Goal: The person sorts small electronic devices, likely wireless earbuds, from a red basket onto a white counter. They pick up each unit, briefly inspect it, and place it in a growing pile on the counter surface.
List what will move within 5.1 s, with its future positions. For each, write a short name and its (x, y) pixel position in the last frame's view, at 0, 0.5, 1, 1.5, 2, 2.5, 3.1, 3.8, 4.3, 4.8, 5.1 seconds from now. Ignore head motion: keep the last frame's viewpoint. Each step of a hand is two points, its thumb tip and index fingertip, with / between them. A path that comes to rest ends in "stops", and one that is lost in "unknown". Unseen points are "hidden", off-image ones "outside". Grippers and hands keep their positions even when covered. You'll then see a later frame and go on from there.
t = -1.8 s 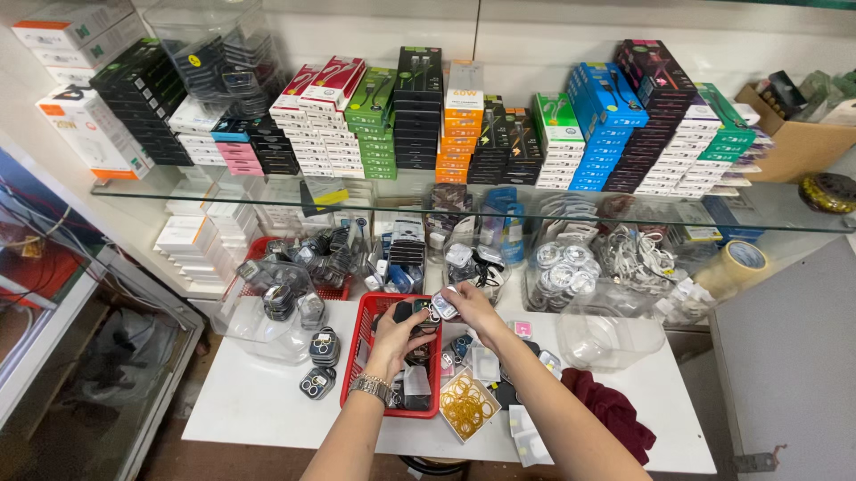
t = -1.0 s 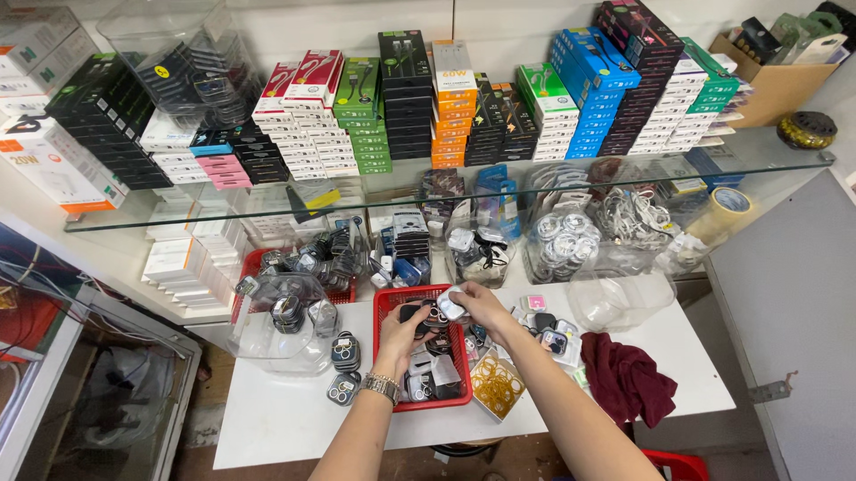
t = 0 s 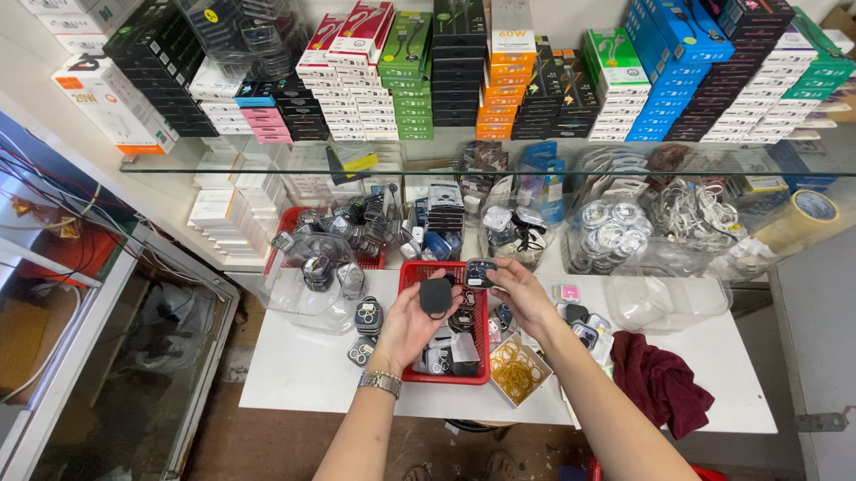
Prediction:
stack of camera lens protectors: (436, 295) (458, 303) (406, 297) (389, 323) (391, 320) (394, 321) (395, 328) (419, 311) (385, 331) (411, 331) (420, 305)
left hand: (418, 283)/(444, 272) (470, 323)/(446, 257) (402, 297)/(402, 287) (387, 314)/(395, 302) (388, 310)/(396, 301) (367, 301)/(404, 301) (396, 305)/(403, 310) (393, 291)/(419, 286) (387, 311)/(386, 314) (408, 301)/(422, 310) (432, 292)/(428, 286)
right hand: (492, 273)/(492, 265) (476, 303)/(472, 304) (480, 310)/(474, 298) (440, 348)/(423, 307) (435, 347)/(426, 331) (445, 361)/(423, 350) (444, 298)/(444, 278) (437, 302)/(439, 289) (439, 344)/(441, 331) (453, 309)/(453, 304) (466, 289)/(462, 273)

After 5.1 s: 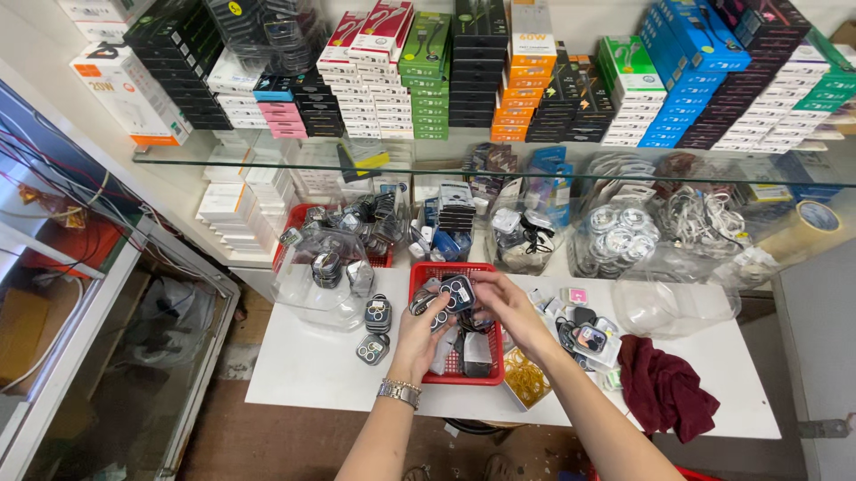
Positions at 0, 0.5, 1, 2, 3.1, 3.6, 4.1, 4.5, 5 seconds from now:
stack of camera lens protectors: (432, 309) (441, 319) (407, 318) (407, 305) (426, 311) (454, 337) (444, 326) (400, 317) (413, 308)
left hand: (445, 296)/(439, 289) (427, 289)/(451, 298) (393, 293)/(413, 301) (399, 280)/(415, 286) (440, 302)/(435, 298) (442, 304)/(468, 315) (443, 313)/(450, 313) (390, 298)/(407, 294) (380, 277)/(421, 284)
right hand: (479, 294)/(475, 277) (448, 310)/(434, 289) (460, 311)/(458, 291) (454, 310)/(458, 288) (465, 298)/(459, 291) (456, 325)/(450, 307) (442, 351)/(428, 290) (454, 300)/(454, 292) (424, 292)/(409, 272)

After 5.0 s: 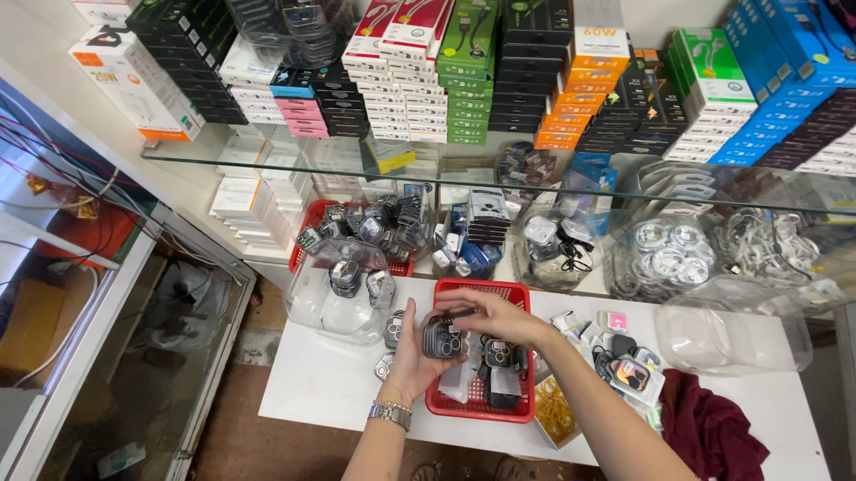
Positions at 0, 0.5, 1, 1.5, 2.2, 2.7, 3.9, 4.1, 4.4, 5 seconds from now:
stack of camera lens protectors: (443, 338) (518, 346) (552, 350) (549, 372) (550, 348) (532, 372) (567, 365) (552, 351) (547, 352) (499, 323)
yellow rubber band: hidden hidden hidden hidden hidden hidden (587, 354) (573, 362) (572, 355) (526, 338)
left hand: (408, 302)/(452, 310) (502, 317)/(518, 327) (539, 345)/(545, 342) (540, 367)/(546, 365) (533, 343)/(548, 345) (521, 365)/(528, 367) (553, 361)/(567, 363) (535, 347)/(557, 351) (534, 346)/(545, 347) (489, 320)/(493, 314)
right hand: (456, 323)/(439, 297) (519, 366)/(512, 331) (561, 403)/(564, 402) (571, 397)/(573, 397) (582, 342)/(566, 340) (568, 403)/(574, 403) (577, 363)/(574, 363) (585, 358)/(578, 360) (619, 326)/(593, 339) (543, 338)/(526, 337)

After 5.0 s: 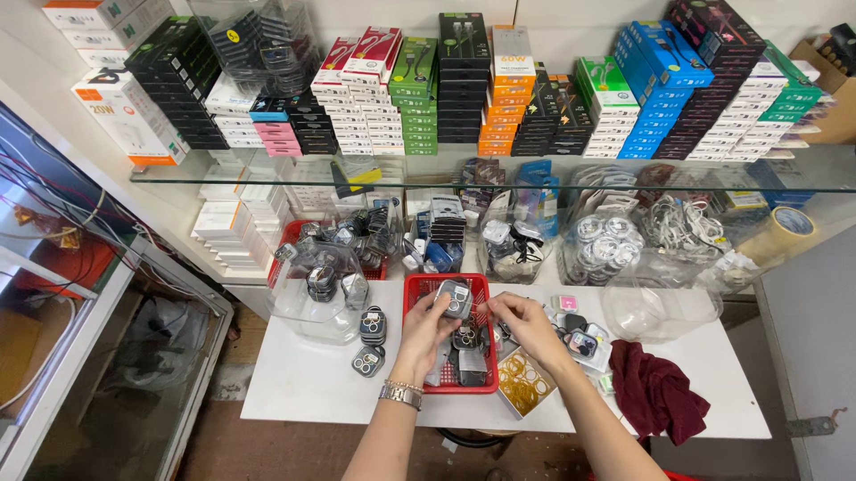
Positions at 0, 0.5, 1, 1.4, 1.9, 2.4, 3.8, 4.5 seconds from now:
stack of camera lens protectors: (453, 298) (384, 336) (346, 365) stops
stack of camera lens protectors: hidden hidden hidden hidden (451, 303) (425, 301) (422, 318) (411, 319)
left hand: (445, 296)/(449, 293) (374, 341)/(377, 333) (340, 366)/(326, 365) (419, 321)/(418, 321) (430, 315)/(432, 315) (427, 306)/(427, 296) (403, 288)/(434, 298) (429, 313)/(425, 313)
right hand: (491, 304)/(478, 308) (397, 321)/(395, 309) (424, 314)/(422, 326) (473, 310)/(469, 305) (452, 318)/(455, 288) (469, 335)/(455, 324) (434, 295)/(428, 276) (440, 325)/(433, 288)

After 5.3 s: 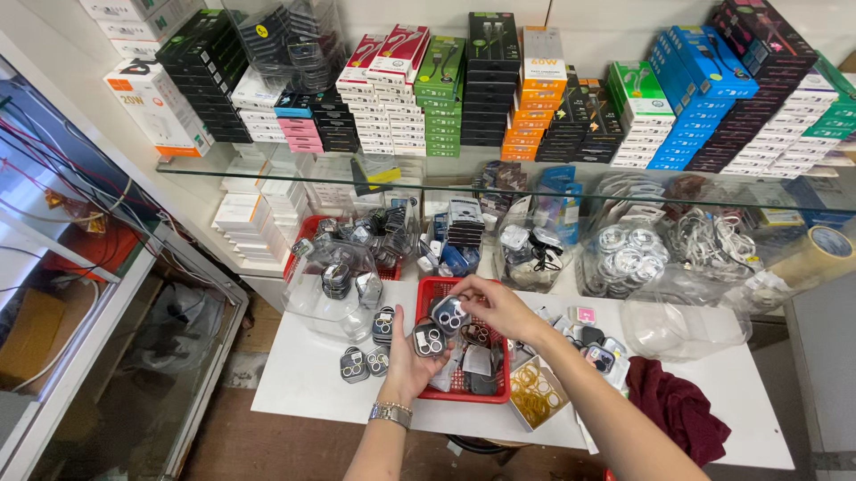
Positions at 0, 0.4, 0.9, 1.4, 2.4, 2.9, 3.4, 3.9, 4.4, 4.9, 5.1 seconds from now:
stack of camera lens protectors: (428, 339) (430, 337) (416, 341) (433, 318) (439, 334) (449, 335) (468, 338) (495, 323) (497, 344) (532, 345) (524, 330)
left hand: (400, 304)/(438, 318) (429, 309)/(446, 317) (409, 310)/(427, 324) (456, 324)/(449, 311) (423, 299)/(452, 312) (432, 298)/(457, 310) (443, 300)/(477, 319) (492, 327)/(491, 323) (495, 348)/(492, 339) (517, 347)/(528, 343) (506, 334)/(518, 331)
right hand: (461, 303)/(451, 291) (459, 294)/(455, 287) (461, 335)/(470, 311) (461, 307)/(466, 314) (475, 310)/(468, 288) (453, 365)/(439, 296) (464, 365)/(459, 316) (508, 347)/(528, 310) (539, 398)/(539, 397) (542, 355)/(534, 351) (570, 328)/(564, 333)

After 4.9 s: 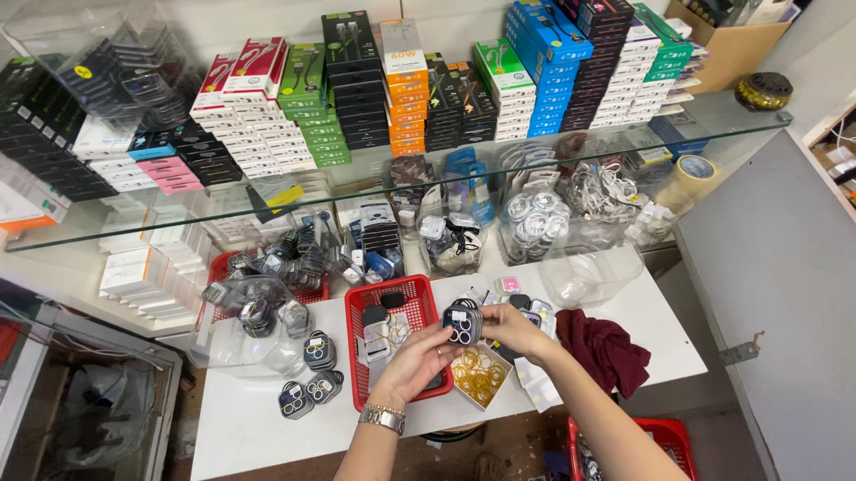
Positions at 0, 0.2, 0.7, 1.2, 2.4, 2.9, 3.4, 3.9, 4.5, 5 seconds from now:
stack of camera lens protectors: (463, 323) (447, 312) (421, 330) (382, 313) hidden (299, 379) stops
black camera lens protector pack: hidden hidden hidden hidden hidden hidden hidden (425, 373) (404, 327) (390, 307)
left hand: (446, 330)/(458, 323) (430, 320)/(441, 314) (424, 324)/(419, 308) (379, 316)/(375, 303) (320, 358)/(322, 361) (350, 340)/(357, 340) (380, 340)/(380, 336) (417, 361)/(405, 360) (396, 329)/(388, 322) (375, 314)/(383, 286)
right hand: (474, 330)/(467, 328) (490, 298)/(486, 303) (428, 309)/(416, 310) (407, 295)/(399, 288) (371, 311)/(371, 314) (381, 339)/(391, 322) (412, 332)/(407, 321) (413, 307)/(406, 285) (412, 328)/(406, 314) (401, 312)/(403, 287)

